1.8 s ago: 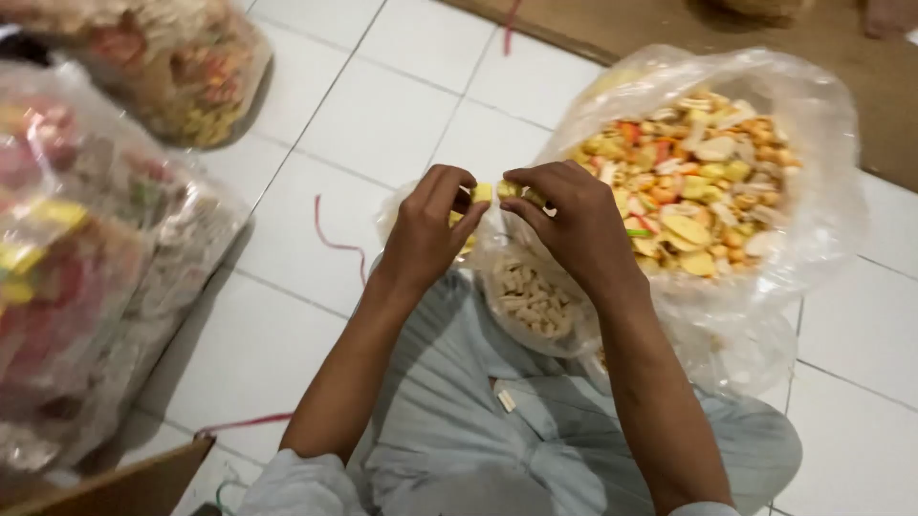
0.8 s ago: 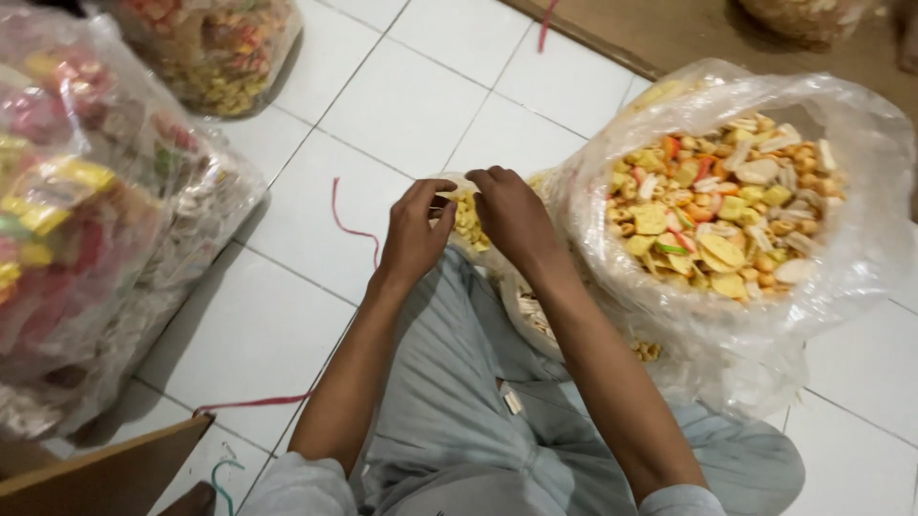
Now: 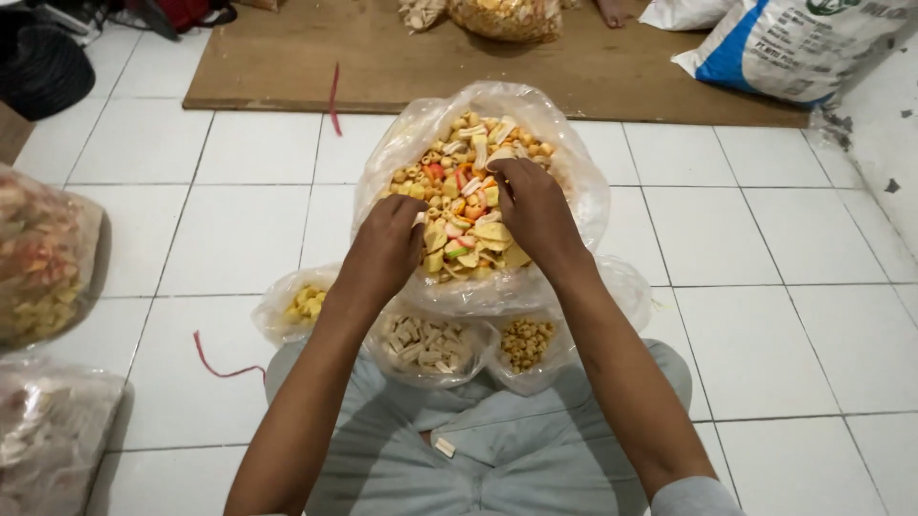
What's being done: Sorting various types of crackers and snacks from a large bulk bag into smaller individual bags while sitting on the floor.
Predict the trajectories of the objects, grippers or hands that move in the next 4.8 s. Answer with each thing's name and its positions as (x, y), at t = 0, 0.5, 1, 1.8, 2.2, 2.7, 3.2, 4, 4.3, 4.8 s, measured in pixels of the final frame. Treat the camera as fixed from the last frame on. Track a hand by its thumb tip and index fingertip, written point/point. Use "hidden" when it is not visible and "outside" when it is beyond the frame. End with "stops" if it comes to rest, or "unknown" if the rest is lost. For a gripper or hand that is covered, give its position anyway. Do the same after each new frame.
yellow cube cracker: hidden hidden hidden hidden (475, 211) (379, 249) (287, 299) hidden hidden hidden
yellow cube cracker: hidden hidden hidden (499, 178) (503, 183) (405, 216) (291, 289) hidden hidden hidden
left hand: (416, 230)/(426, 209) (493, 207)/(496, 182) (488, 212)/(491, 187) (484, 220)/(481, 196) (473, 231)/(468, 204) (380, 266)/(374, 237) (291, 314)/(282, 293) (260, 295)/(254, 276) (303, 260)/(301, 239) (409, 236)/(416, 223)
right hand: (503, 184)/(490, 169) (520, 194)/(508, 164) (515, 190)/(501, 179) (510, 193)/(503, 172) (500, 199)/(495, 174) (405, 228)/(393, 201) (304, 297)/(277, 281) (305, 282)/(279, 269) (332, 254)/(305, 246) (441, 202)/(423, 191)

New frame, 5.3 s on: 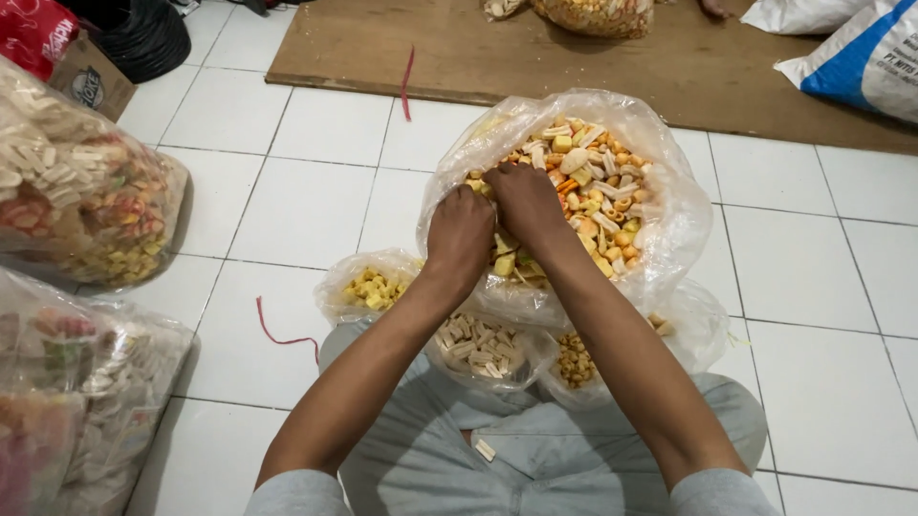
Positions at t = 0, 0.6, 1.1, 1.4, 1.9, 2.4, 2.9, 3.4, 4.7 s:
yellow cube cracker: hidden hidden (417, 253) (357, 269) hidden hidden hidden hidden hidden
yellow cube cracker: hidden (519, 190) (446, 238) (373, 282) hidden hidden hidden hidden hidden
left hand: (477, 211)/(472, 211) (480, 226)/(485, 212) (434, 273)/(426, 235) (371, 283)/(356, 250) (350, 287)/(332, 272) (338, 285)/(329, 271) (417, 268)/(416, 245) (508, 258)/(519, 238) (513, 190)/(520, 180)
right hand: (500, 199)/(489, 183) (528, 206)/(523, 181) (450, 254)/(448, 224) (387, 300)/(369, 271) (377, 283)/(363, 265) (370, 270)/(362, 258) (451, 243)/(436, 236) (600, 235)/(589, 219) (584, 204)/(577, 194)

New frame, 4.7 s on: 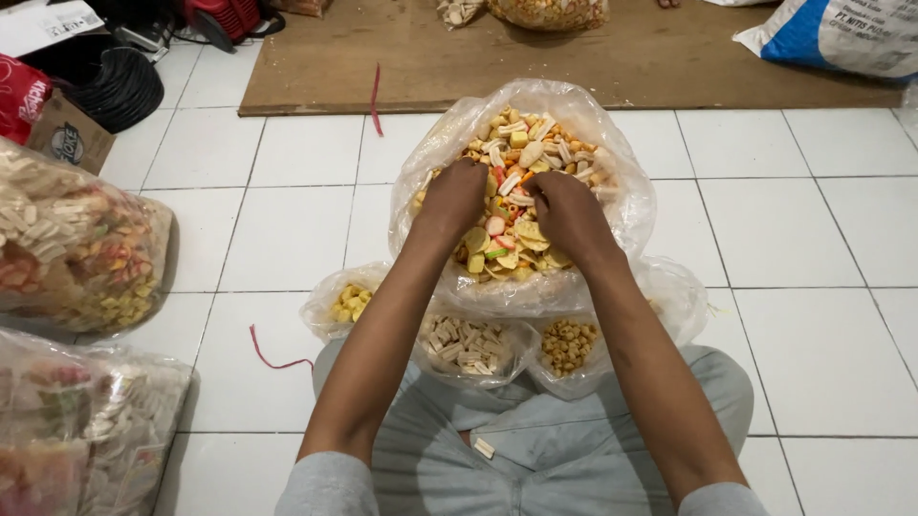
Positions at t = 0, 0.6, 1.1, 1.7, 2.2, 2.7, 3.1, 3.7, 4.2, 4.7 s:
yellow cube cracker: hidden hidden hidden (439, 217) (284, 302) hidden hidden hidden hidden hidden
yellow cube cracker: hidden hidden hidden (469, 206) (302, 287) hidden hidden hidden hidden hidden
left hand: (471, 195)/(477, 185) (490, 217)/(487, 200) (487, 217)/(484, 202) (442, 226)/(434, 206) (304, 294)/(286, 281) (296, 306)/(284, 292) (289, 291)/(279, 272) (431, 241)/(438, 220) (479, 256)/(493, 237) (468, 203)/(470, 190)
right hand: (537, 200)/(529, 191) (536, 168)/(521, 149) (523, 151)/(514, 144) (469, 218)/(467, 186) (312, 297)/(294, 281) (333, 285)/(315, 267) (319, 290)/(294, 275) (514, 218)/(499, 197) (526, 255)/(517, 221) (540, 218)/(542, 201)

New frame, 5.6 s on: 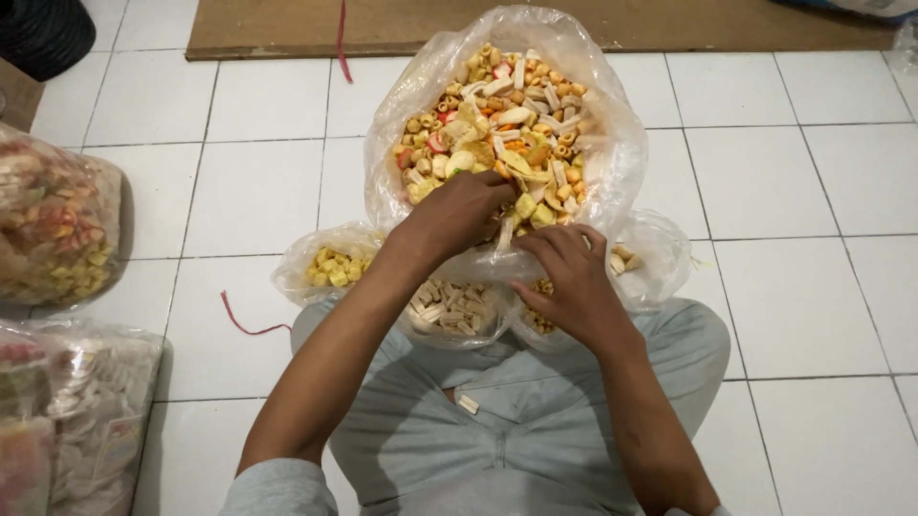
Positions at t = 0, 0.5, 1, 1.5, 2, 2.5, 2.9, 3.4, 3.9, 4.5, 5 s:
yellow cube cracker: hidden hidden hidden hidden hidden hidden hidden hidden hidden (459, 194) (328, 240)
yellow cube cracker: hidden hidden hidden hidden hidden hidden (500, 172) (492, 170) (493, 169) (496, 167) (346, 234)
left hand: (485, 222)/(505, 205) (499, 257)/(529, 233) (487, 216)/(514, 211) (504, 246)/(534, 225) (543, 255)/(559, 234) (524, 200)/(538, 192) (463, 194)/(481, 174) (466, 201)/(480, 185) (481, 194)/(481, 194) (449, 206)/(457, 188) (329, 255)/(319, 234)
right hand: (515, 283)/(512, 241) (520, 284)/(521, 280) (525, 292)/(526, 287) (530, 295)/(528, 289) (527, 291)/(527, 290) (529, 297)/(529, 293) (529, 297)/(535, 284) (511, 197)/(505, 183) (503, 187)/(494, 155) (503, 178)/(507, 162) (354, 244)/(345, 226)

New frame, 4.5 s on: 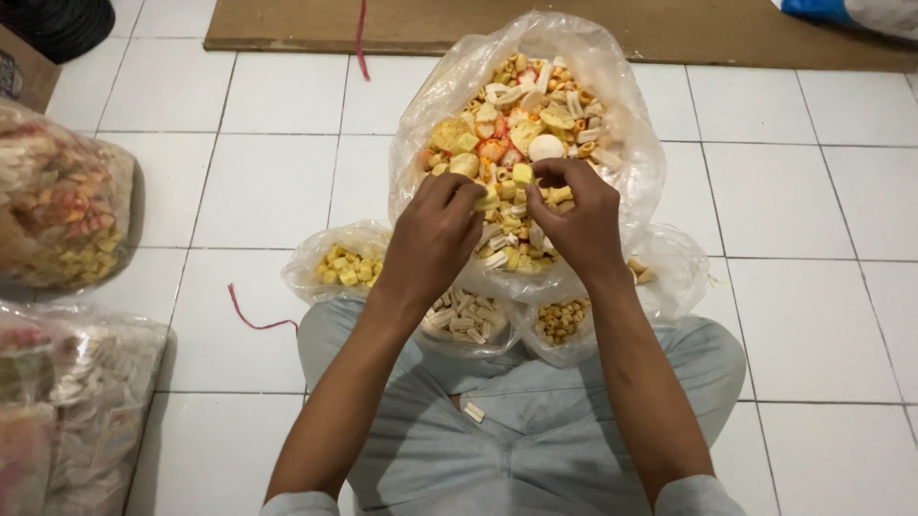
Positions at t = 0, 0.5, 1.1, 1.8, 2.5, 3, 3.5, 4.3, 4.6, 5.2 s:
small plastic bag of yellow crackers: (341, 265) (341, 265) (341, 265) (342, 257) (328, 258) (322, 248) (325, 254) (327, 264) stops
yellow cube cracker: (485, 199) (349, 239) (302, 262) hidden hidden hidden hidden hidden hidden hidden
yellow cube cracker: (522, 173) (368, 234) (313, 253) hidden hidden hidden hidden hidden hidden hidden
yellow cube cracker: hidden hidden hidden hidden hidden hidden hidden (472, 209) (472, 209) (507, 205)
left hand: (473, 211)/(483, 194) (350, 254)/(341, 232) (306, 275)/(298, 261) (304, 282)/(309, 279) (313, 297)/(327, 288) (293, 290)/(305, 287) (302, 295)/(312, 291) (348, 256)/(348, 240) (430, 219)/(444, 204) (479, 190)/(482, 185)
right hand: (529, 186)/(535, 169) (378, 245)/(370, 227) (313, 258)/(307, 246) (359, 239)/(361, 225) (370, 238)/(360, 228) (371, 230)/(365, 224) (375, 229)/(364, 221) (351, 244)/(321, 223) (490, 206)/(467, 178) (516, 227)/(518, 198)

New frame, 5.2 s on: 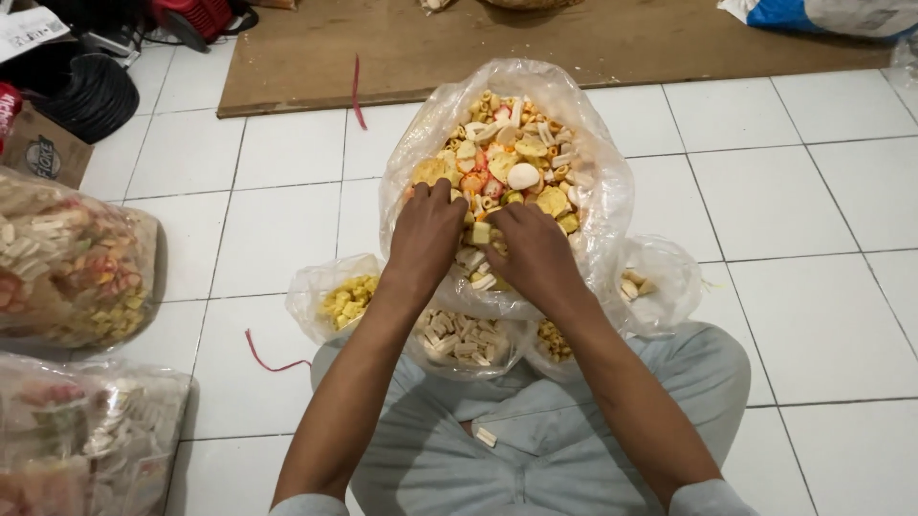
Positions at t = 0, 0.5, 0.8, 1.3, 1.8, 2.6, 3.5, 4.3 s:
oblong yellow cracker: hidden (398, 236) (301, 266) hidden hidden hidden hidden hidden
yellow cube cracker: (480, 232) (454, 239) (332, 269) hidden hidden hidden hidden hidden
left hand: (453, 221)/(456, 215) (400, 251)/(396, 226) (307, 277)/(299, 255) (286, 305)/(277, 289) (257, 273)/(254, 256) (428, 216)/(438, 201) (459, 229)/(466, 222) (448, 230)/(456, 217)
right hand: (491, 252)/(490, 225) (463, 256)/(455, 226) (347, 283)/(324, 259) (315, 297)/(300, 269) (280, 276)/(259, 267) (536, 221)/(522, 202) (500, 263)/(485, 238) (499, 262)/(490, 236)

